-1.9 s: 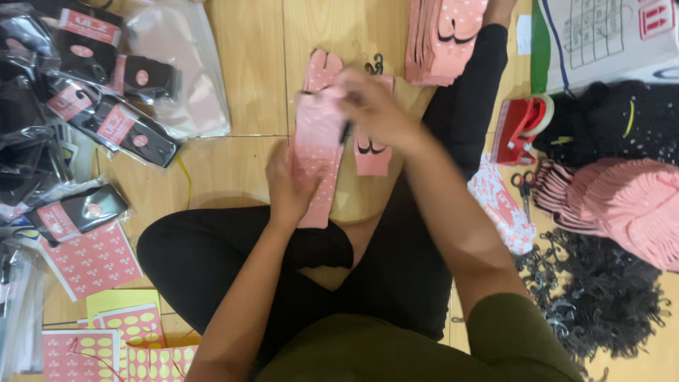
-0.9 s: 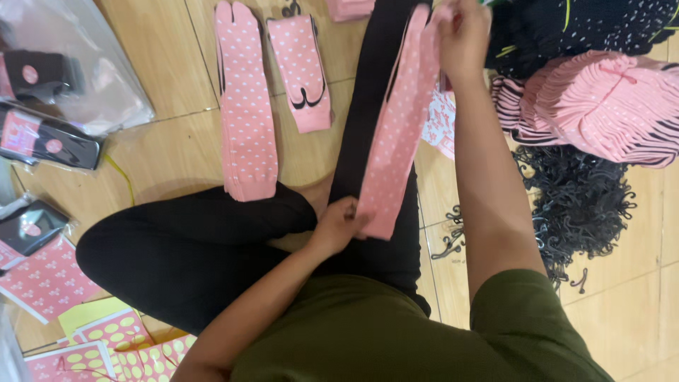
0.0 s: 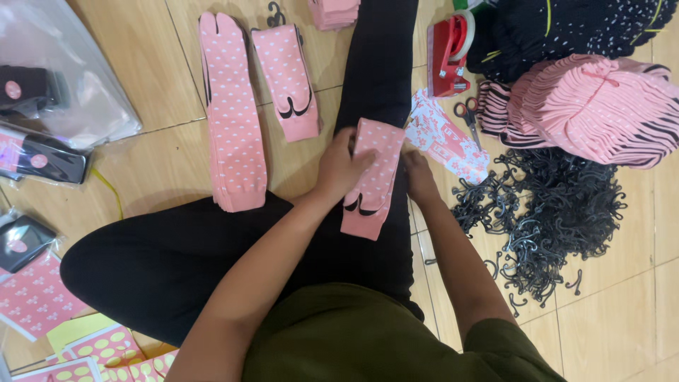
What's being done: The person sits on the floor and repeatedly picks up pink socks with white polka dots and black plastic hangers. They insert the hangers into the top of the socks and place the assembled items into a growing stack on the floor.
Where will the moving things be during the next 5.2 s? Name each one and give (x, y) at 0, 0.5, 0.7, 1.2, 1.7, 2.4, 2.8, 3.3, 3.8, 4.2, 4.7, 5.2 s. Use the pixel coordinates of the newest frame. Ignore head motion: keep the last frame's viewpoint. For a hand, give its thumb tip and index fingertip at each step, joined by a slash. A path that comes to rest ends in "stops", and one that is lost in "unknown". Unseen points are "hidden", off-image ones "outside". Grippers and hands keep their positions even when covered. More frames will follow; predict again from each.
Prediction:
pink polka-dot sock pair: (373, 175) (376, 173) (378, 173) (364, 169) (295, 99) (285, 73) stops
pink polka-dot sock pair: (232, 114) (232, 114) (232, 114) (232, 114) (232, 114) (230, 104) (293, 82) (383, 149) (379, 189) (369, 186) (357, 181) (358, 183)
black plastic hanger: hidden (453, 94) (361, 100) (378, 107) (273, 29) (277, 12) stops
left hand: (376, 155)/(359, 131) (376, 150)/(367, 132) (383, 150)/(373, 136) (360, 139)/(358, 121) (273, 85)/(242, 52) (251, 178)/(248, 163) (267, 172)/(242, 147) (356, 225)/(343, 225) (397, 187)/(406, 151) (367, 167)/(361, 153) (355, 162)/(347, 145) (355, 160)/(348, 150)
right hand: (403, 174)/(398, 154) (454, 100)/(452, 94) (378, 108)/(381, 98) (389, 91)/(374, 98) (316, 127)/(324, 99) (229, 22)/(227, 22) (319, 16)/outside (435, 63)/(427, 69) (439, 194)/(440, 180) (413, 216)/(431, 205) (473, 219)/(492, 198) (424, 178)/(433, 177)

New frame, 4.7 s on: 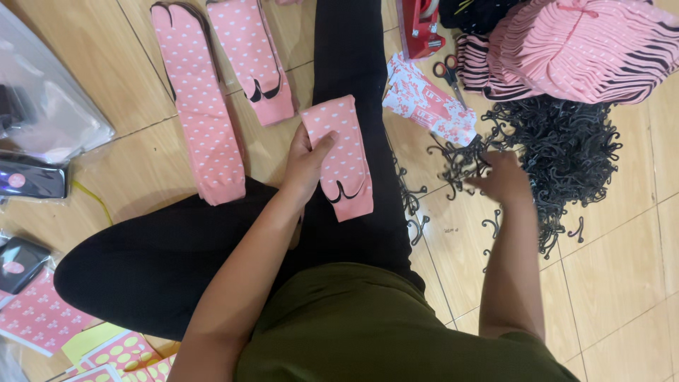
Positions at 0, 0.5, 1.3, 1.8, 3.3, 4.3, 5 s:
pink polka-dot sock pair: (339, 157) (340, 159) (353, 156) (368, 159) (259, 60) (254, 59) (254, 59)
pink polka-dot sock pair: (198, 104) (198, 104) (198, 104) (198, 104) (198, 104) (213, 117) (356, 131)
black plastic hanger: hidden hidden (439, 136) (354, 74) outside outside outside
left hand: (334, 137)/(324, 121) (333, 135)/(325, 126) (350, 134)/(342, 124) (374, 131)/(364, 124) (203, 98)/(168, 83) (239, 162)/(208, 148) (354, 223)/(353, 213)
right hand: (466, 181)/(483, 158) (413, 147)/(422, 145) (433, 147)/(441, 140) (362, 88)/(352, 71) (273, 78)/(279, 56) (177, 21)/(174, 18) (360, 7)/(357, 7)

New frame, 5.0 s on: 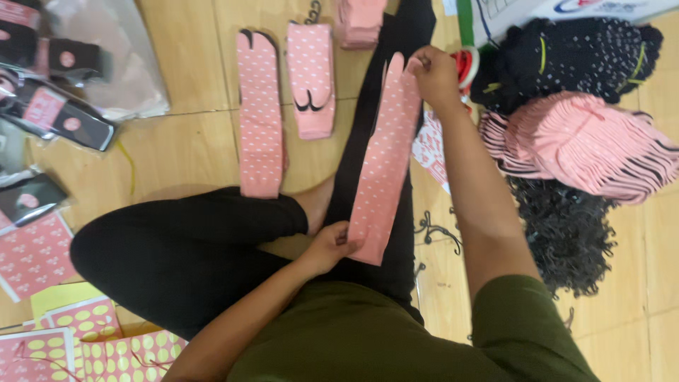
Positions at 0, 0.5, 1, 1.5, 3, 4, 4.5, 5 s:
pink polka-dot sock pair: (386, 159) (389, 197) (381, 196) (381, 196) (330, 76) (322, 73) stops
pink polka-dot sock pair: (260, 114) (260, 114) (260, 114) (260, 114) (260, 114) (267, 112) (395, 146) (387, 190)
black plastic hanger: hidden hidden hidden (471, 212) outside (320, 9) (320, 9) hidden
left hand: (362, 244)/(363, 234) (391, 188)/(400, 158) (381, 177)/(357, 138) (384, 171)/(374, 160) (281, 89)/(258, 66) (266, 146)/(230, 124) (366, 230)/(360, 235) (411, 178)/(420, 147)
right hand: (414, 64)/(411, 63) (381, 234)/(375, 225) (452, 243)/(476, 235) (457, 216)/(459, 217) (342, 110)/(359, 86) (271, 60)/(261, 53) (432, 55)/(428, 49) (396, 227)/(389, 217)

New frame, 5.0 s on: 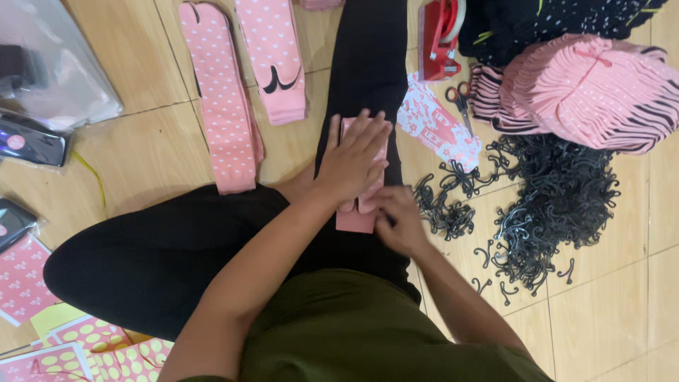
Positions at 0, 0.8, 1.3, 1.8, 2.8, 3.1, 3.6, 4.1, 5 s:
pink polka-dot sock pair: (363, 175) (374, 180) (365, 179) (360, 174) (273, 52) stops
pink polka-dot sock pair: (220, 99) (220, 99) (220, 99) (220, 99) (220, 99) (221, 104) (310, 86) (369, 165) (369, 189)
black plastic hanger: hidden (423, 104) (360, 123) (365, 116) outside outside outside hidden hidden
left hand: (385, 161)/(390, 126) (374, 157)/(366, 140) (360, 149)/(355, 134) (350, 148)/(350, 141) (253, 183)/(246, 163) (251, 184)/(245, 164) (281, 183)/(282, 170) (346, 220)/(331, 218) (371, 166)/(358, 149)
right hand: (376, 214)/(367, 205) (419, 109)/(408, 98) (359, 117)/(355, 120) (362, 103)/(362, 110) (198, 19)/outside (203, 21)/(202, 20) outside (419, 108)/(432, 103) (432, 187)/(439, 187)

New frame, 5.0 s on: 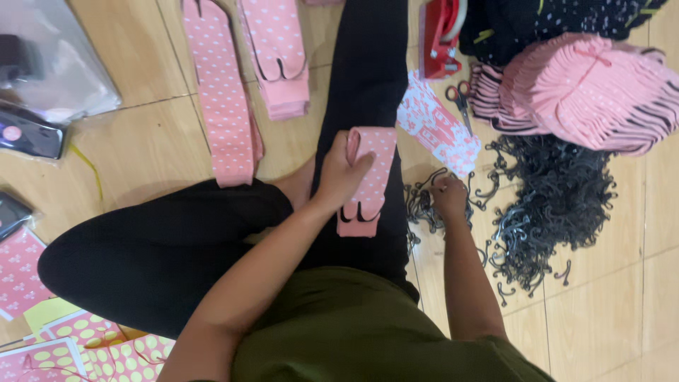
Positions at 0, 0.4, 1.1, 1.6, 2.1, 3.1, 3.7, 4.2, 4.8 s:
pink polka-dot sock pair: (368, 180) (374, 186) (366, 177) (359, 158) (361, 149) (320, 128) (272, 15) (263, 31) (263, 31)
pink polka-dot sock pair: (220, 90) (220, 90) (220, 90) (220, 90) (220, 90) (220, 90) (220, 90) (220, 90) (220, 108)
black plastic hanger: (438, 183) (365, 121) (347, 132) (365, 109) (368, 114) (322, 56) outside outside outside
left hand: (371, 157)/(359, 140) (387, 159)/(375, 136) (373, 157)/(364, 134) (365, 151)/(356, 129) (367, 154)/(360, 130) (308, 123)/(300, 103) (281, 45)/(242, 7) (249, 86)/(233, 59) (239, 158)/(237, 146)
right hand: (431, 181)/(438, 182) (381, 125)/(379, 117) (369, 120)/(363, 122) (383, 107)/(379, 107) (379, 112)/(377, 115) (336, 113)/(358, 76) (286, 57)/(316, 25) (247, 37)/outside (178, 29)/(180, 22)

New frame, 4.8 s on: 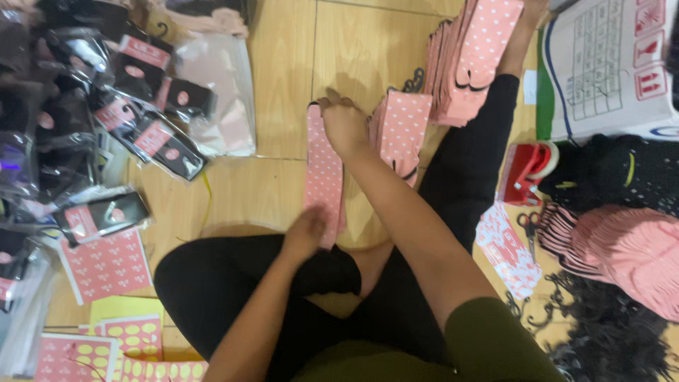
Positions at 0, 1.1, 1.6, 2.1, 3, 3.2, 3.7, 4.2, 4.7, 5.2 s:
pink polka-dot sock pair: (324, 175) (450, 274) (447, 280) (450, 284) (417, 186) (396, 143) (399, 151) stops
pink polka-dot sock pair: hidden (321, 164) (321, 164) (321, 164) (321, 164) (321, 164) (319, 170) (319, 197) (457, 237) (443, 285)
black plastic hanger: hidden hidden (506, 300) (467, 227) (427, 117) (409, 76) (416, 80) (416, 80) hidden hidden
left hand: (324, 220)/(323, 208) (428, 278)/(428, 260) (453, 253)/(448, 217) (462, 260)/(453, 241) (409, 167)/(398, 139) (362, 162)/(340, 134) (331, 245)/(327, 228) (318, 215)/(290, 189) (409, 319)/(405, 313) (462, 279)/(476, 247)
right hand: (322, 113)/(326, 110) (460, 288)/(459, 280) (500, 299)/(511, 308) (489, 233)/(483, 218) (415, 215)/(450, 184) (402, 157)/(428, 134) (315, 110)/(316, 90) (334, 182)/(323, 168) (507, 161)/(504, 156) (440, 317)/(433, 302)

